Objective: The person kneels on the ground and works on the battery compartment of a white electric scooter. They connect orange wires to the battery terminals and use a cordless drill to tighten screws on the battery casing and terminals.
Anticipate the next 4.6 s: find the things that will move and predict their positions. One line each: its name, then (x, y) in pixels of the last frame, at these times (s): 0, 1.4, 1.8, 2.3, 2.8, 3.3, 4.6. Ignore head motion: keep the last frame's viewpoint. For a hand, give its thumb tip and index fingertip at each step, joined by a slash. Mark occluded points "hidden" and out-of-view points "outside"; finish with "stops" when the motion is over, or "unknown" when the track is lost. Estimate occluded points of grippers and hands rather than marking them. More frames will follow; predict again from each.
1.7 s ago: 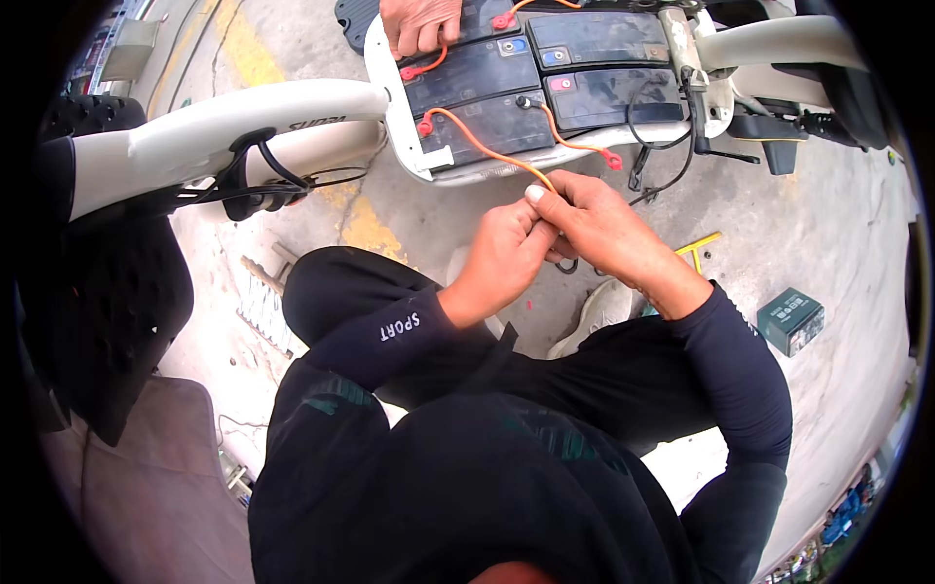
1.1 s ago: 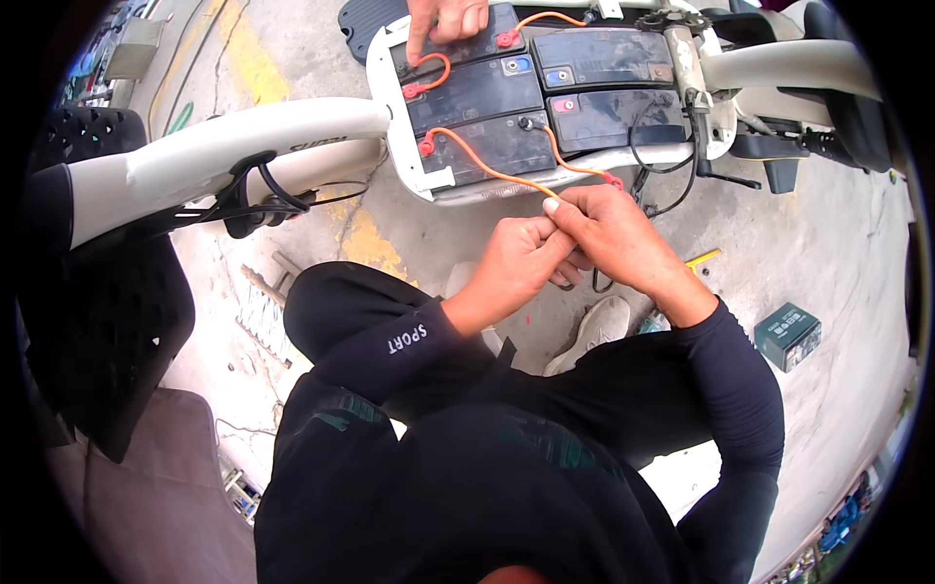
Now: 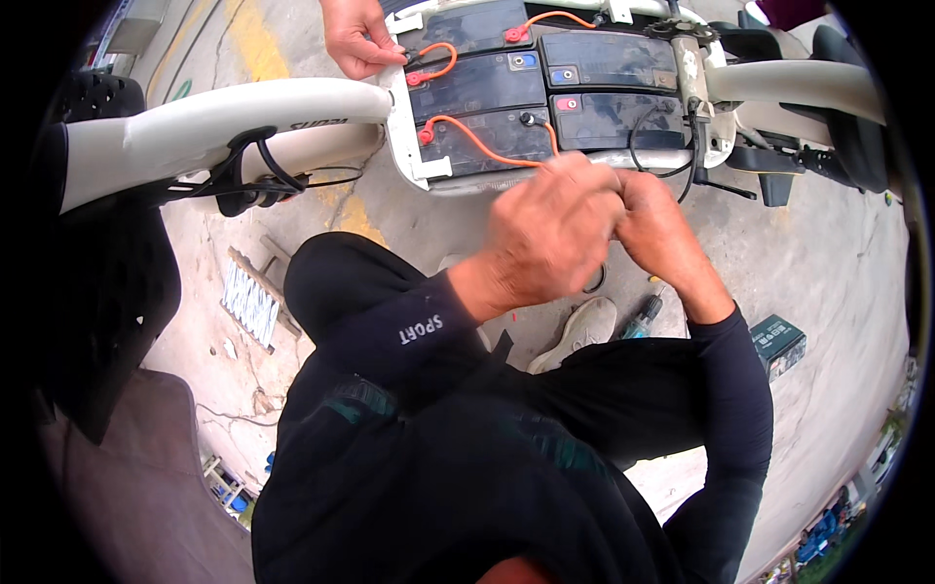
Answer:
long orange battery wire: (492, 156) (428, 81) (419, 117) (471, 149) (462, 121) (494, 135) (487, 90)
left hand: (595, 223)/(612, 202) (408, 3)/(424, 13) (403, 49)/(431, 51) (451, 121)/(455, 118) (572, 143)/(566, 130) (526, 68)/(537, 64) outside
right hand: (592, 197)/(602, 204) (600, 327)/(598, 324) (580, 277)/(585, 263) (581, 264)/(583, 264) (660, 210)/(650, 195) (536, 77)/(523, 62) outside

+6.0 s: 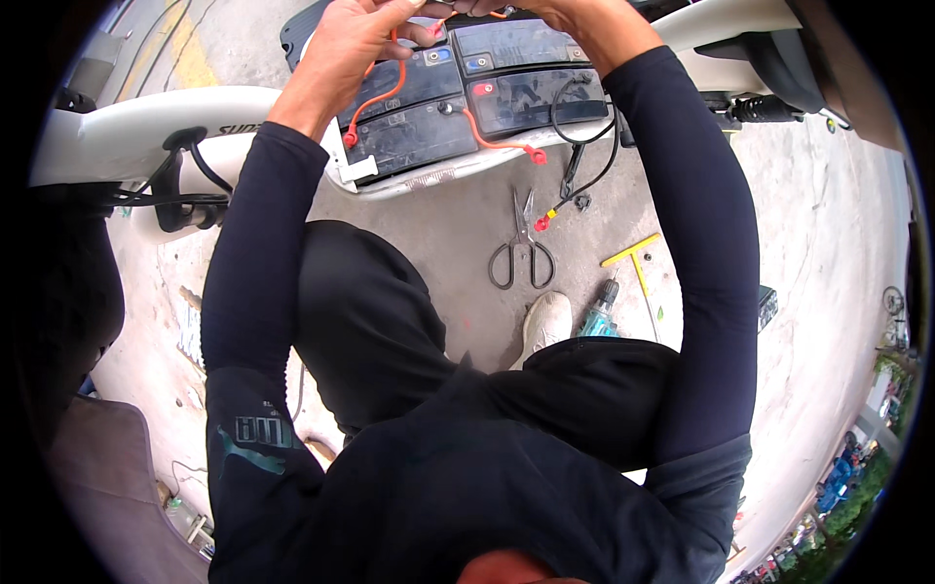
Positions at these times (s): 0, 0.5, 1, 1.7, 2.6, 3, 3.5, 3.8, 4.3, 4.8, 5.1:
long orange battery wire: (397, 89) (395, 92) (396, 126) (415, 138) (422, 139) (423, 136) stops
teal cordless drill: (598, 318) (598, 318) (593, 320) (681, 332) (778, 131) (698, 87) (712, 63) (579, 82) (538, 78) (534, 78) (541, 75)
left hand: outside (384, 9)/(399, 3) (418, 57)/(427, 58) (411, 70)/(420, 66) (418, 69)/(429, 64) (422, 67)/(431, 61) stops
right hand: outside (651, 106)/(631, 78) (601, 337)/(613, 322) (663, 351)/(664, 341) (743, 168)/(736, 139) (661, 131)/(658, 107) (665, 94)/(658, 74) (546, 125)/(551, 100) (505, 124)/(516, 116) (508, 120)/(515, 112) (515, 118)/(522, 110)

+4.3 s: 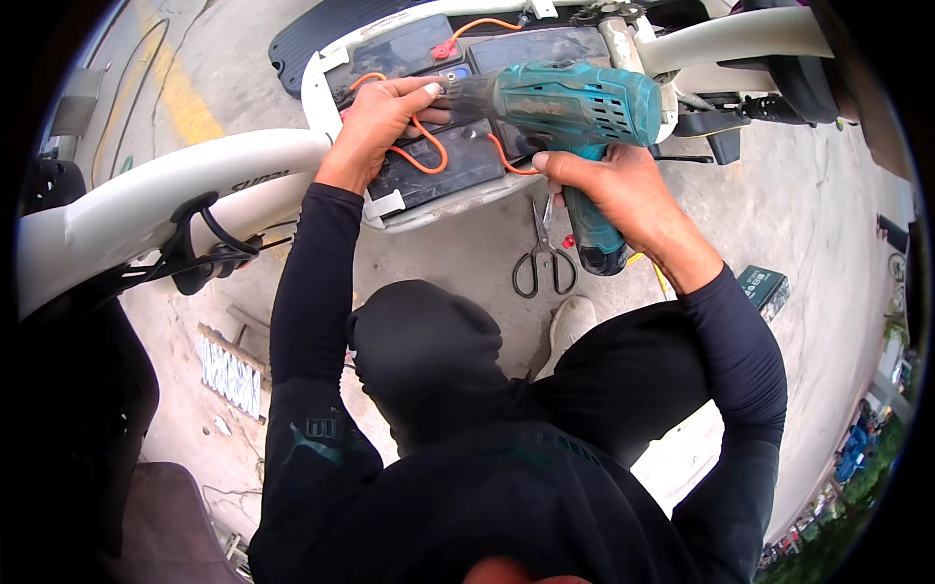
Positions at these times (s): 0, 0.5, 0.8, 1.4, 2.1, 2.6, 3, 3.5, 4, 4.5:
long orange battery wire: (443, 164) (446, 163) (445, 162) (448, 162) (445, 157) (439, 148) (445, 148) (440, 147) (441, 138) (444, 138)
teal cordless drill: (570, 114) (561, 111) (568, 108) (567, 113) (451, 60) (484, 83) (495, 89) (464, 81) (481, 66) (485, 80)
right hand: (538, 162)/(543, 147) (538, 155)/(540, 141) (543, 151)/(546, 138) (551, 152)/(548, 125) (520, 57)/(514, 35) (532, 52)/(525, 27) (534, 61)/(532, 31) (507, 48)/(513, 22) (518, 40)/(522, 8) (528, 50)/(531, 21)

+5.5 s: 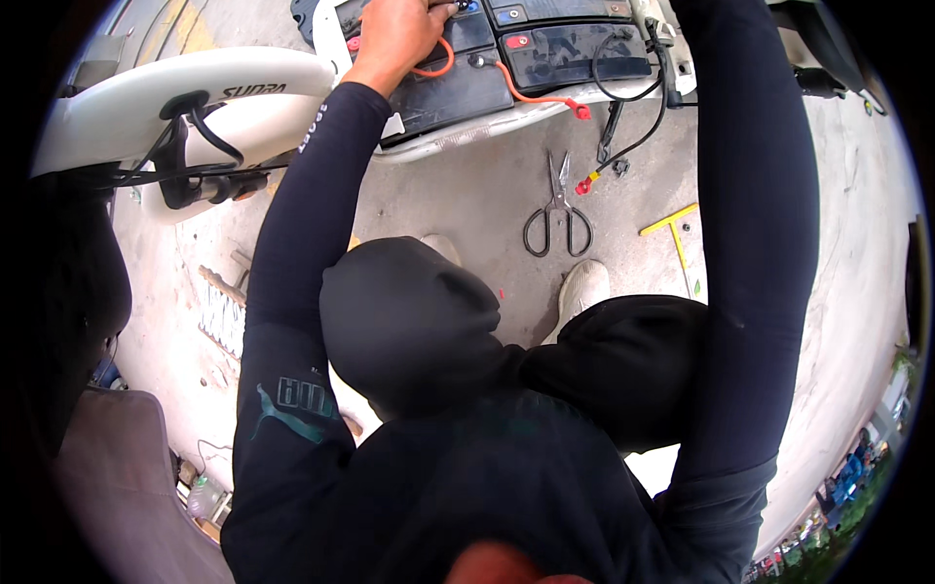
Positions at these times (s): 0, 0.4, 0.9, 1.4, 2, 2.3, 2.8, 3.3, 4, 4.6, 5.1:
long orange battery wire: (449, 64) (448, 71) (465, 74) (455, 76) (457, 73) (453, 65) (453, 55) (458, 58) (456, 62) (451, 61) (444, 58)
teal cordless drill: outside outside outside outside outside outside outside outside outside outside (711, 39)
left hand: (447, 5)/outside (448, 12)/(443, 2) (454, 16)/(450, 9) (451, 16)/(451, 9) (447, 14)/(440, 3) (445, 11)/(439, 1) (445, 0)/outside (451, 7)/outside (436, 14)/(437, 5) (443, 11)/(437, 1) (416, 3)/outside
right hand: outside outside outside outside outside outside outside outside outside outside (690, 81)/(675, 39)

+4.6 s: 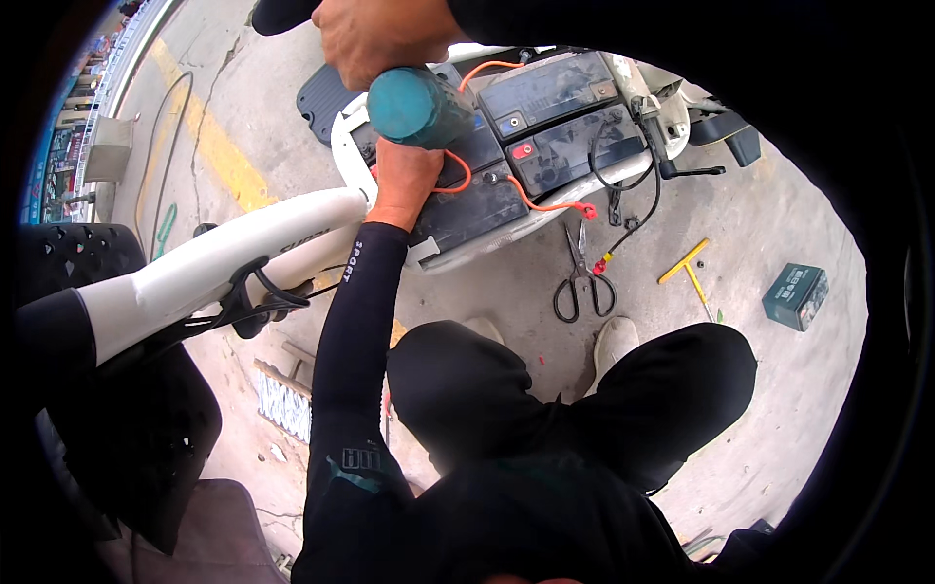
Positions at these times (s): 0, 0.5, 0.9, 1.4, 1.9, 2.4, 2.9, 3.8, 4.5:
teal cordless drill: (413, 102) (663, 203) (729, 351) (717, 371) (703, 393) stops
black cable with red and yellow terminal: (653, 166) (653, 166) (653, 166) (653, 166) (653, 166) (653, 166) (653, 166) (653, 166) (635, 172)
left hand: (450, 125)/(443, 115) (425, 123)/(432, 113) (406, 253)/(390, 231) (404, 261)/(388, 237) (523, 294)/(500, 283) (540, 282)/(516, 267) (507, 280)/(495, 271) (589, 356)/(581, 329) (555, 318)/(539, 301)
right hand: (512, 76)/(484, 66) (676, 182)/(660, 142) (710, 374)/(712, 370) (684, 406)/(682, 406) (717, 310)/(716, 294) (594, 129)/(590, 106) (669, 127)/(653, 87) (662, 81)/(649, 55) (607, 171)/(612, 184)

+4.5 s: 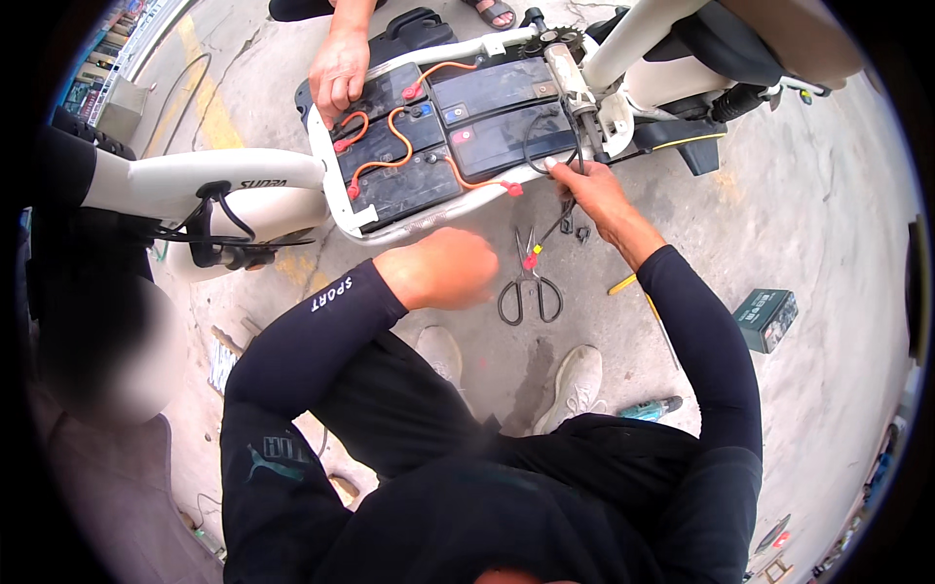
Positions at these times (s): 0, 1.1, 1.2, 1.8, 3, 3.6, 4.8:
black cable with red and yellow terminal: (573, 166) (582, 174) (580, 174) (580, 177) (573, 178) (586, 182) (576, 181)
left hand: (480, 295)/(465, 278) (448, 257)/(427, 233) (444, 255)/(424, 231) (436, 288)/(419, 251) (430, 292)/(412, 251) (434, 245)/(417, 204) (494, 233)/(475, 208)
right hand: (545, 164)/(553, 180) (568, 170)/(574, 188) (566, 172)/(572, 189) (570, 172)/(574, 185) (560, 175)/(563, 188) (576, 177)/(564, 192) (552, 215)/(563, 231)

